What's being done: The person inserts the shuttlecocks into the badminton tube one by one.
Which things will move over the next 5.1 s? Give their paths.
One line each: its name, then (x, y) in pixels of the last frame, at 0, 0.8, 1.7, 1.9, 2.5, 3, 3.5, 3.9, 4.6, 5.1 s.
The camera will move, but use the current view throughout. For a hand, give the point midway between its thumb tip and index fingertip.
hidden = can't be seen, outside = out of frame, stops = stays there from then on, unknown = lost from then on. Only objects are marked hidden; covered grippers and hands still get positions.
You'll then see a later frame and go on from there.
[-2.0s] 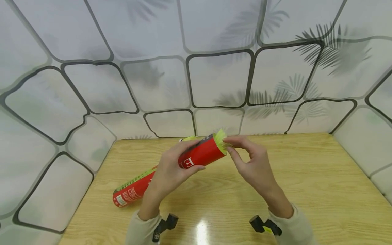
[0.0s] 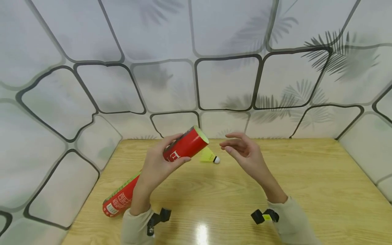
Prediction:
red badminton tube: (156, 172) (140, 175) (157, 174) (161, 173) (173, 172) (174, 173) (173, 172) (172, 172) (141, 176) (124, 182)
yellow shuttlecock: (209, 157) (220, 161) (245, 155) (249, 145) (242, 139) (226, 143) (224, 142) hidden hidden hidden
left hand: (187, 147) (167, 141) (188, 147) (192, 149) (205, 155) (207, 156) (207, 156) (205, 156) (170, 142) (153, 140)
right hand: (225, 144) (217, 157) (246, 152) (252, 144) (251, 142) (229, 152) (226, 153) (224, 153) (212, 137) (199, 142)

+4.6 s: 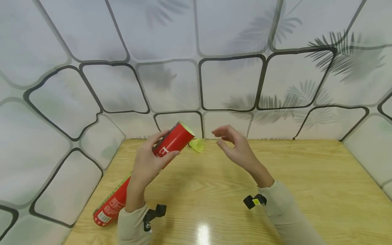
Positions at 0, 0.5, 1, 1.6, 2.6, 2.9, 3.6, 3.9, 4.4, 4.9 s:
red badminton tube: (145, 174) (128, 180) (128, 180) (134, 178) (164, 172) (171, 172) (178, 173) (177, 173) (181, 171) (188, 175)
yellow shuttlecock: (197, 145) (197, 145) (194, 145) (201, 146) (259, 135) (264, 135) (251, 153) (242, 151) hidden hidden
left hand: (173, 142) (157, 139) (157, 140) (164, 140) (195, 148) (202, 152) (211, 155) (208, 154) (214, 156) (225, 159)
right hand: (215, 137) (202, 142) (193, 147) (203, 141) (257, 133) (259, 135) (233, 149) (229, 151) (233, 153) (242, 155)

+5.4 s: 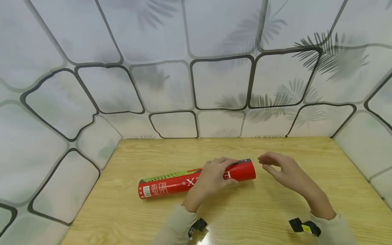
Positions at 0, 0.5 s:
left hand: (238, 171) (244, 176)
right hand: (259, 164) (275, 161)

